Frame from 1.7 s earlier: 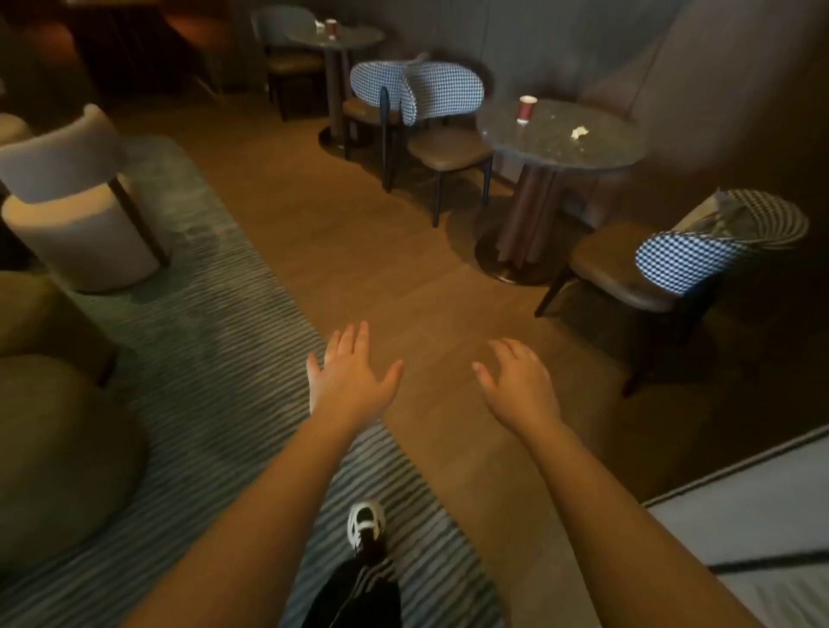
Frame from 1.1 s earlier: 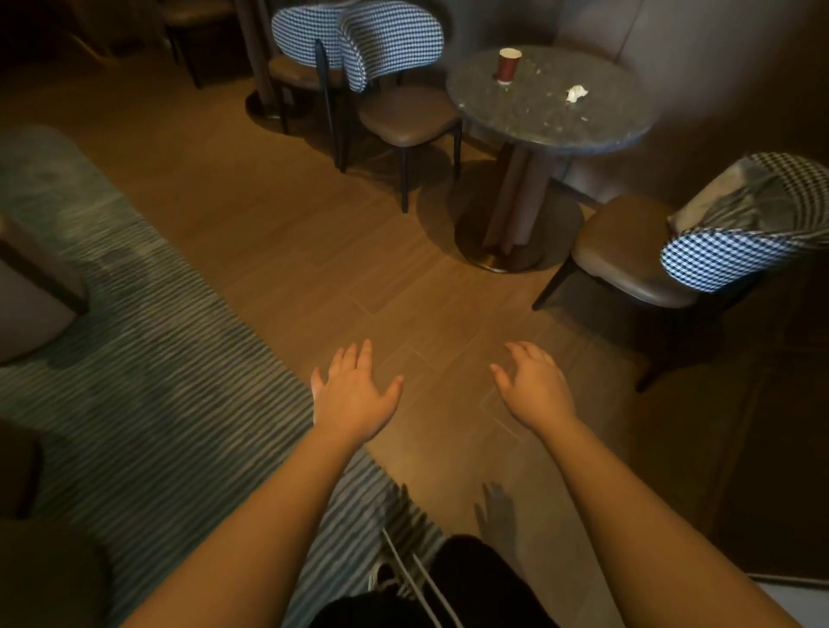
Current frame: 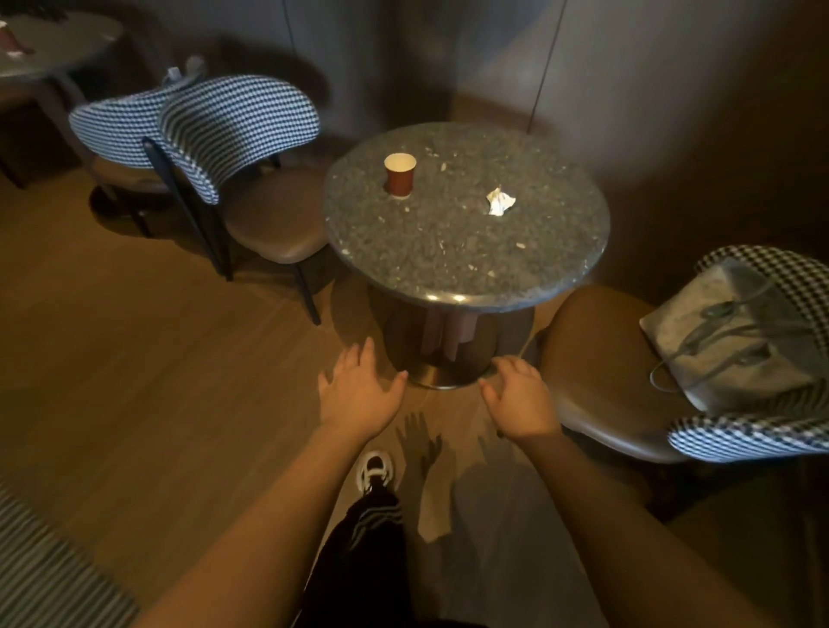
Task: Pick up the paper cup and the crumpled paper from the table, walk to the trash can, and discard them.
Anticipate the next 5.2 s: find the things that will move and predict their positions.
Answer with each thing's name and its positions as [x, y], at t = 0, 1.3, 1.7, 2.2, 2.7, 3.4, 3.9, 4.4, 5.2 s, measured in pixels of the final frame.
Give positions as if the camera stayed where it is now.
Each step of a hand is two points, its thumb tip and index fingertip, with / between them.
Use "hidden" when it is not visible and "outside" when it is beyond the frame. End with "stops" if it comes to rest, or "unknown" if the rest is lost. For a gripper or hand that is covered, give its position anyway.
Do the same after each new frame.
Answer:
red paper cup: [400, 174] [402, 191] [431, 197] [530, 258] [620, 524] outside hidden hidden hidden
crumpled white paper: [500, 201] [495, 197] [506, 195] [571, 291] [597, 617] hidden hidden hidden hidden
left hand: [401, 367]/[367, 334] [419, 179]/[395, 157] [449, 178]/[431, 150] [529, 242]/[539, 207] [602, 501]/[672, 484] unknown
right hand: [482, 381]/[493, 361] [488, 203]/[502, 194] [508, 197]/[513, 201] [564, 295]/[567, 305] [575, 605]/[574, 617] unknown

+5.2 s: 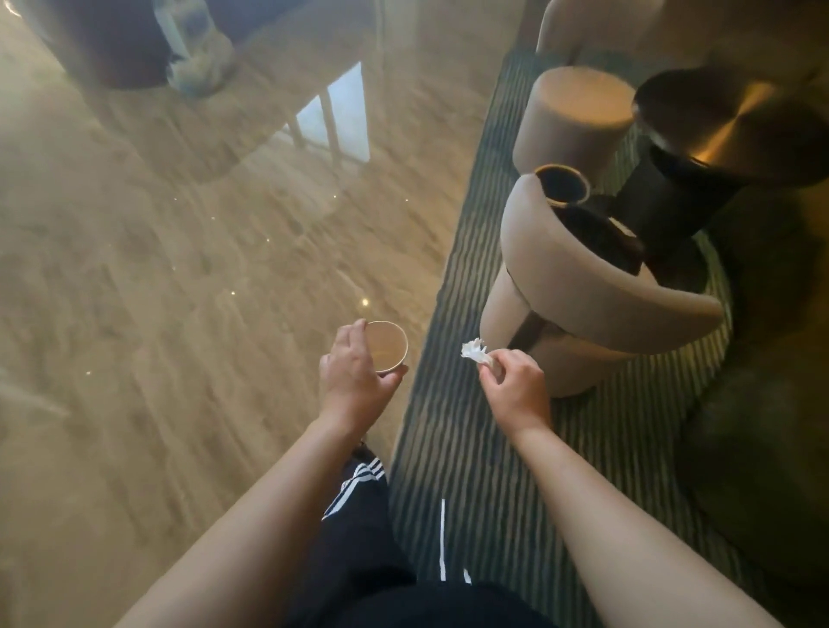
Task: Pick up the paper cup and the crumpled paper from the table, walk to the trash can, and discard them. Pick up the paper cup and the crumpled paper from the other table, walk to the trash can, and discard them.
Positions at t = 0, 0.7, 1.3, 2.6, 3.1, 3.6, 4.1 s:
red paper cup: [385, 346] [424, 210] [510, 165] [540, 207] [540, 207] [540, 207] hidden
crumpled white paper: [477, 352] [469, 141] [576, 84] [588, 115] hidden hidden hidden
left hand: [405, 364]/[362, 318] [427, 125]/[416, 98] [535, 64]/[536, 45] [571, 92]/[584, 86] [600, 58]/[618, 57] [579, 73]/[607, 83] [494, 141]/[530, 158]
right hand: [485, 368]/[487, 374] [471, 142]/[470, 144] [575, 81]/[577, 85] [583, 115]/[595, 125] [596, 76]/[608, 92] [553, 91]/[551, 110] [446, 159]/[436, 181]

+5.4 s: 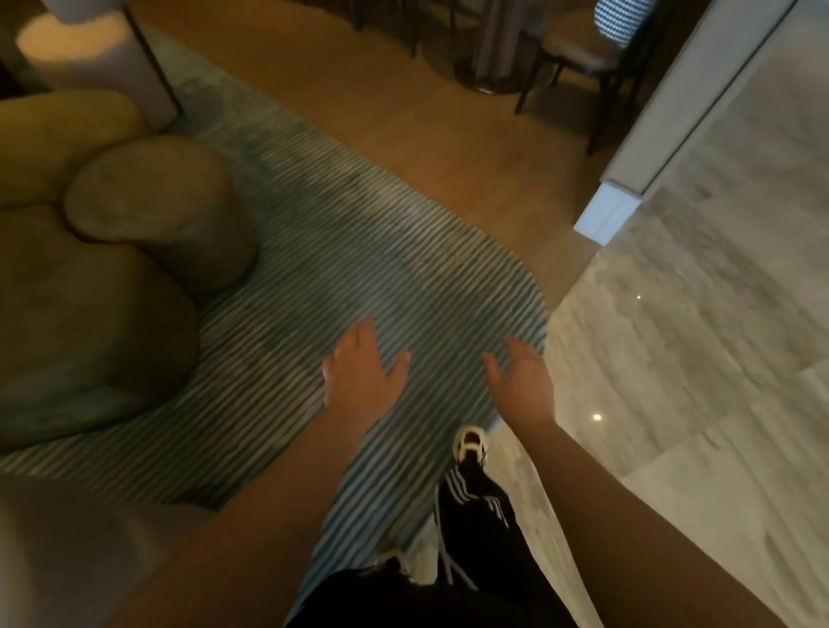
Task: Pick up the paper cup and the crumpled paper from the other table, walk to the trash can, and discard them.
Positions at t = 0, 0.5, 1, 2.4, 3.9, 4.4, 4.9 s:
left hand: [406, 351]/[363, 311] [430, 150]/[389, 133] [382, 67]/[351, 59] outside outside outside outside
right hand: [487, 354]/[505, 338] [479, 157]/[486, 150] [421, 71]/[426, 71] outside outside outside outside

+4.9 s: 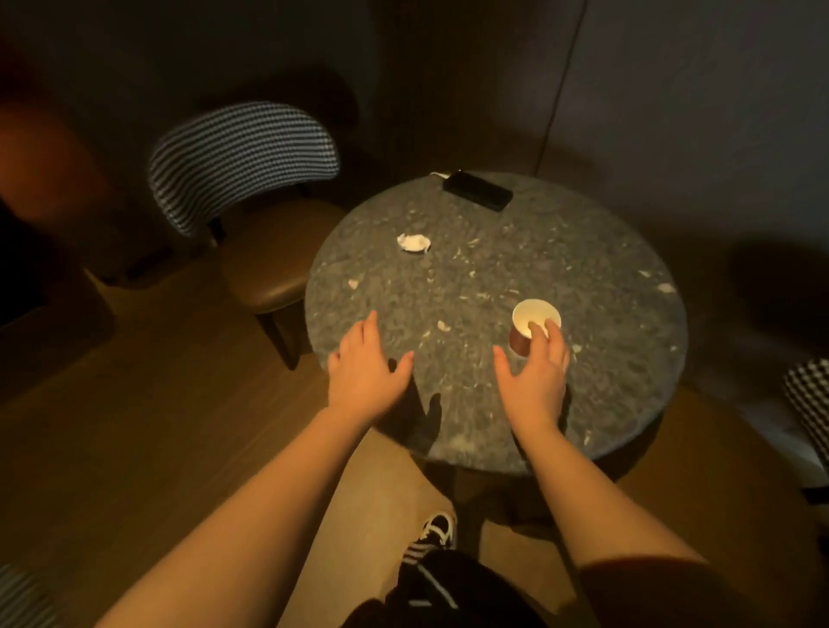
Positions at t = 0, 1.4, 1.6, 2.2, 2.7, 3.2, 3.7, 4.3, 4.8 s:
red paper cup: [532, 325] [508, 333] [515, 356] outside outside hidden hidden hidden hidden
crumpled white paper: [413, 242] [416, 256] [436, 270] [554, 517] outside hidden hidden hidden hidden
left hand: [410, 349]/[371, 307] [411, 258]/[415, 256] [431, 274]/[432, 271] [540, 517]/[538, 500] outside unknown
right hand: [497, 347]/[532, 326] [479, 316]/[533, 309] [486, 334]/[543, 336] outside outside unknown

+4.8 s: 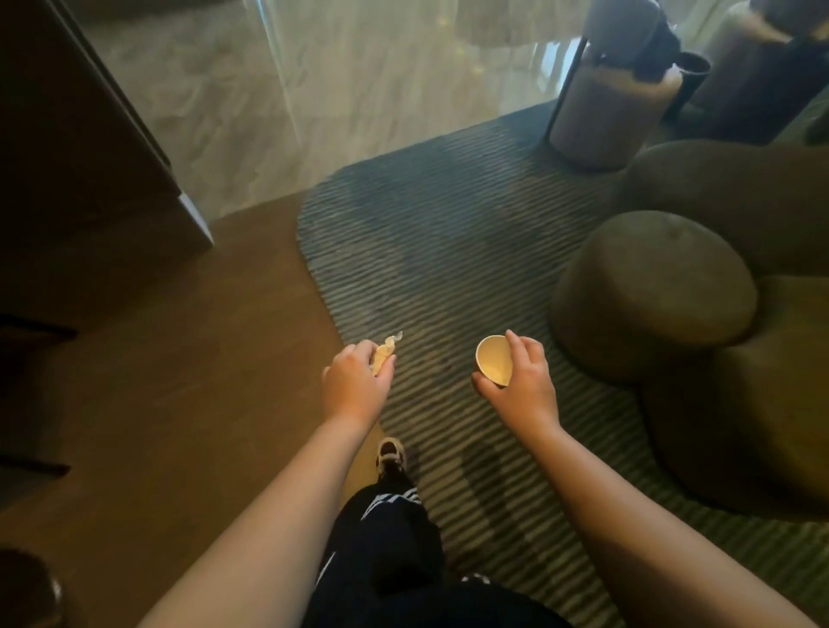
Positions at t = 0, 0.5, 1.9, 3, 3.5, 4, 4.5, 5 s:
red paper cup: [495, 360] [494, 171] outside outside outside outside outside outside
crumpled white paper: [385, 352] [410, 156] outside outside outside outside hidden hidden
left hand: [391, 354]/[385, 362] [416, 157]/[408, 165] outside outside outside outside outside outside
right hand: [474, 374]/[510, 329] [476, 171]/[510, 151] outside outside outside outside outside outside

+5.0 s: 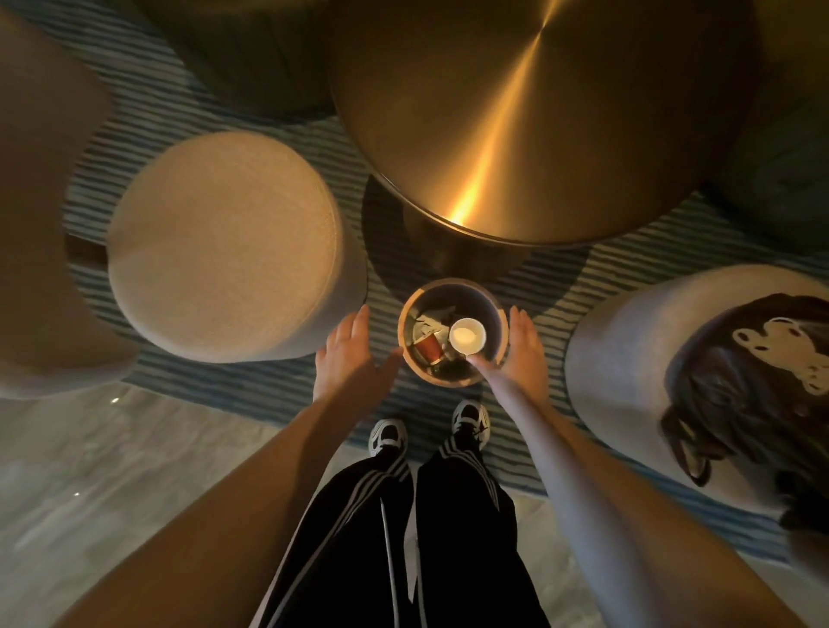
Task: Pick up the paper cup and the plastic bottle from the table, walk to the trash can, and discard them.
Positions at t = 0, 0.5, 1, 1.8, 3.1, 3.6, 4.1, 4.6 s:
left hand: [401, 342]/[361, 299] [406, 342]/[366, 278] [586, 464]/[574, 378] outside outside outside outside outside
right hand: [467, 354]/[514, 307] [527, 387]/[576, 345] [661, 554]/[721, 536] outside outside outside outside outside

